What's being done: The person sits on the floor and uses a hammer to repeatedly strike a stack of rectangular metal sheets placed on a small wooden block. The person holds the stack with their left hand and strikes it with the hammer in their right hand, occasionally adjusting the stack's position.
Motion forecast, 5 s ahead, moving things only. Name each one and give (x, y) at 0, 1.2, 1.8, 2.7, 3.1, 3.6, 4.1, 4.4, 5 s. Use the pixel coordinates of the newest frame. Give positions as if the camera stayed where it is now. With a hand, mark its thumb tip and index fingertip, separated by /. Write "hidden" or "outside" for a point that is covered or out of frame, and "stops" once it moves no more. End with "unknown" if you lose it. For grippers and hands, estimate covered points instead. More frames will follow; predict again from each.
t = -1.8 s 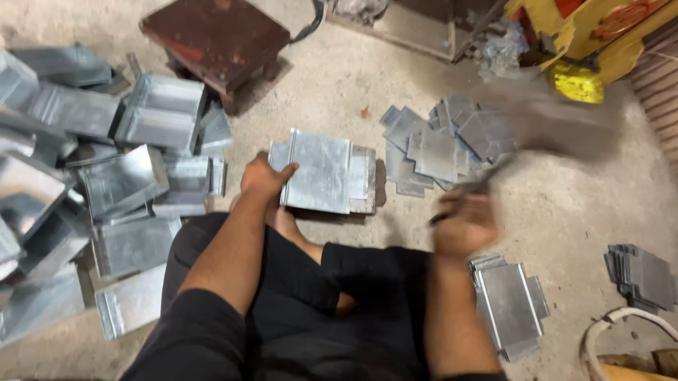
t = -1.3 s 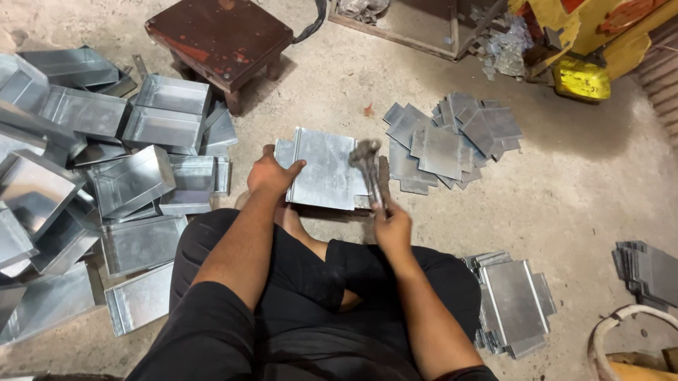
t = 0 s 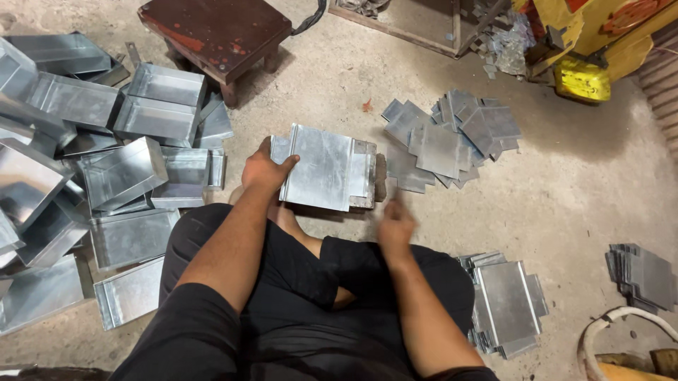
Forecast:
ball-peen hammer: (403, 175) (632, 259) (601, 156) (444, 159) (376, 174) (409, 182) (415, 174) (402, 157) (409, 163)
left hand: (297, 161)/(266, 140) (295, 166)/(269, 144) (292, 165)/(267, 144) (294, 166)/(271, 146) (294, 168)/(272, 146) (281, 152)/(267, 151) (277, 147)/(269, 140) stops
right hand: (384, 197)/(393, 184) (592, 256)/(615, 224) (542, 184)/(529, 170) (417, 180)/(419, 176) (384, 200)/(386, 192) (396, 205)/(390, 212) (400, 182)/(408, 175) (398, 180)/(410, 165) (397, 188)/(413, 174)

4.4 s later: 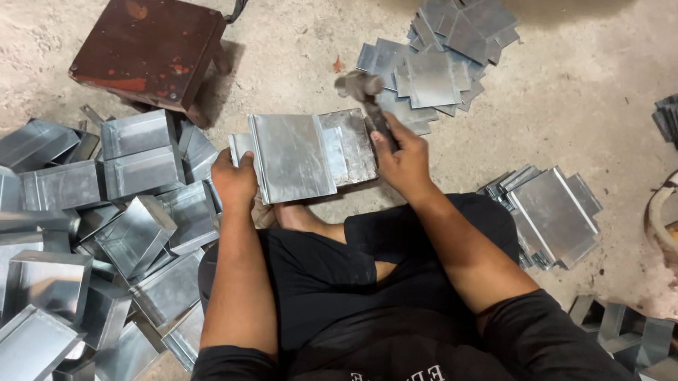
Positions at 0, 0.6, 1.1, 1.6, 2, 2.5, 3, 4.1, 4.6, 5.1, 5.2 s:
ball-peen hammer: (373, 110) (382, 114) (383, 108) (394, 94) (365, 133) (361, 150) (363, 155) (399, 152) (429, 151) (376, 155) (357, 172)
notched metal sheet: (290, 157) (289, 159) (289, 159) (288, 160) (285, 159) (283, 157) stops
left hand: (248, 153)/(241, 147) (249, 154)/(243, 150) (247, 157)/(244, 155) (246, 156)/(240, 153) (243, 154)/(237, 149) (240, 154)/(236, 150) (239, 153)/(235, 149) (234, 153)/(230, 148) (232, 157)/(227, 155) (231, 154)/(225, 149) (230, 154)/(224, 148)
right hand: (379, 137)/(385, 115) (381, 146)/(391, 124) (384, 142)/(395, 119) (396, 129)/(408, 107) (369, 152)/(375, 132) (363, 163)/(367, 137) (367, 169)/(368, 154) (392, 167)/(392, 162) (410, 169)/(412, 157) (382, 177)/(385, 157) (366, 188)/(367, 176)

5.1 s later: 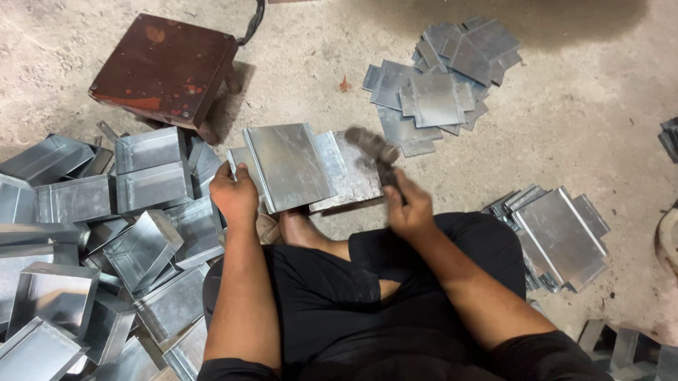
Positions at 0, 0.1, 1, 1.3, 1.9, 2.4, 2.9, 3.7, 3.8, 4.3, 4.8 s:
ball-peen hammer: (383, 167) (364, 183) (369, 158) (395, 181) (407, 183) (405, 185) (407, 175) (366, 183) (377, 161) (365, 185) (529, 213)
notched metal sheet: (287, 166) (287, 167) (297, 180) (296, 183) (300, 131) (301, 149) (301, 152) (298, 153) (296, 152) (298, 151) (301, 153)
left hand: (241, 165)/(236, 160) (241, 165)/(235, 159) (253, 173)/(245, 175) (249, 176)/(251, 180) (319, 180)/(297, 146) (343, 198)/(326, 175) (270, 164)/(256, 167) (272, 166)/(253, 164) (272, 166)/(250, 164) (275, 166)/(257, 163) (275, 167)/(258, 164)
right hand: (389, 189)/(392, 169) (374, 198)/(374, 187) (375, 179)/(377, 171) (392, 187)/(392, 194) (398, 185)/(402, 191) (396, 182)/(401, 188) (398, 186)/(400, 182) (376, 205)/(380, 184) (391, 192)/(396, 170) (379, 199)/(384, 182) (461, 210)/(475, 184)

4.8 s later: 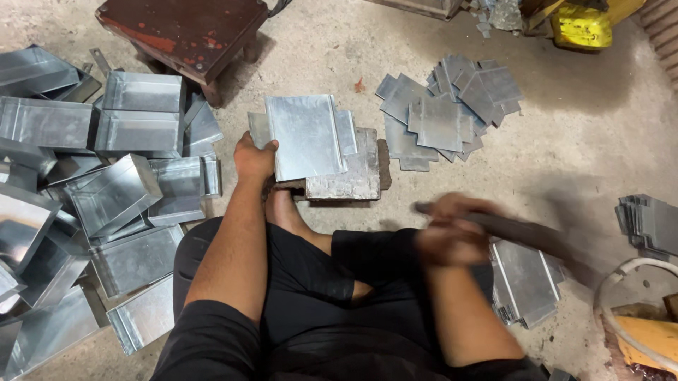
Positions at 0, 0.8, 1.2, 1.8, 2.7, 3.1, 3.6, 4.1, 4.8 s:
ball-peen hammer: (519, 233) (364, 176) (601, 236) (600, 211) (355, 172) (616, 193) (470, 97) (378, 149) (446, 112)
right hand: (458, 218)/(477, 198) (367, 201)/(372, 189) (530, 232)/(575, 221) (529, 220)/(551, 200) (368, 188)/(373, 175) (560, 205)/(607, 180) (450, 153)/(464, 127) (384, 176)/(393, 158) (431, 159)/(438, 142)

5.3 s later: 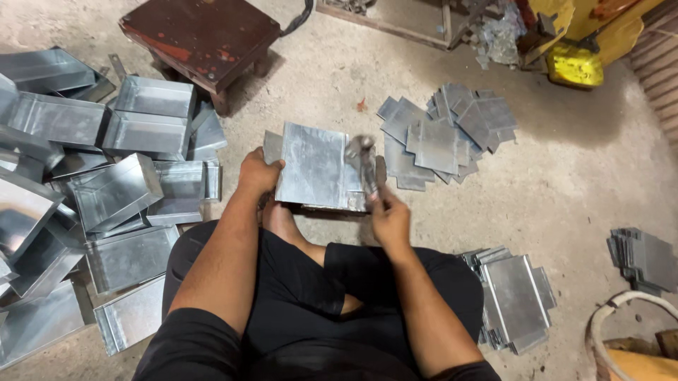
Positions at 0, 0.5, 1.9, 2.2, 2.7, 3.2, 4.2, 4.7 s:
ball-peen hammer: (368, 174) (464, 225) (409, 189) (443, 135) (377, 175) (487, 229) (439, 117) (377, 170)
notched metal sheet: (312, 165) (318, 170) (317, 179) (313, 180) stops
right hand: (372, 195)/(379, 184) (451, 220)/(441, 219) (401, 210)/(398, 205) (434, 173)/(444, 159) (382, 203)/(388, 189) (452, 219)/(456, 204) (430, 172)/(446, 151) (386, 191)/(391, 180)

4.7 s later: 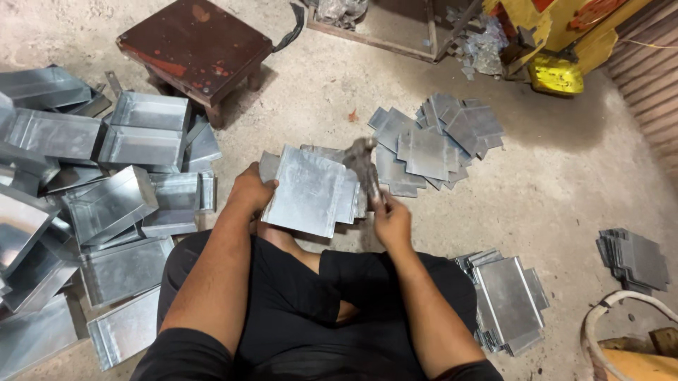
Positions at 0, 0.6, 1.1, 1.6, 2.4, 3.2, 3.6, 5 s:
ball-peen hammer: (369, 177) (362, 179) (452, 168) (373, 208) (437, 199) (357, 210) (436, 214) (359, 195)
notched metal sheet: (306, 193) (303, 192) (295, 181) stops
left hand: (275, 182)/(255, 162) (272, 182)/(251, 162) (263, 173)/(250, 159) (261, 169)/(252, 152) stops
right hand: (377, 197)/(383, 186) (370, 198)/(377, 188) (437, 205)/(449, 186) (378, 227)/(385, 213) (415, 224)/(429, 209) (369, 227)/(378, 212) (410, 224)/(430, 211) (366, 218)/(374, 201)

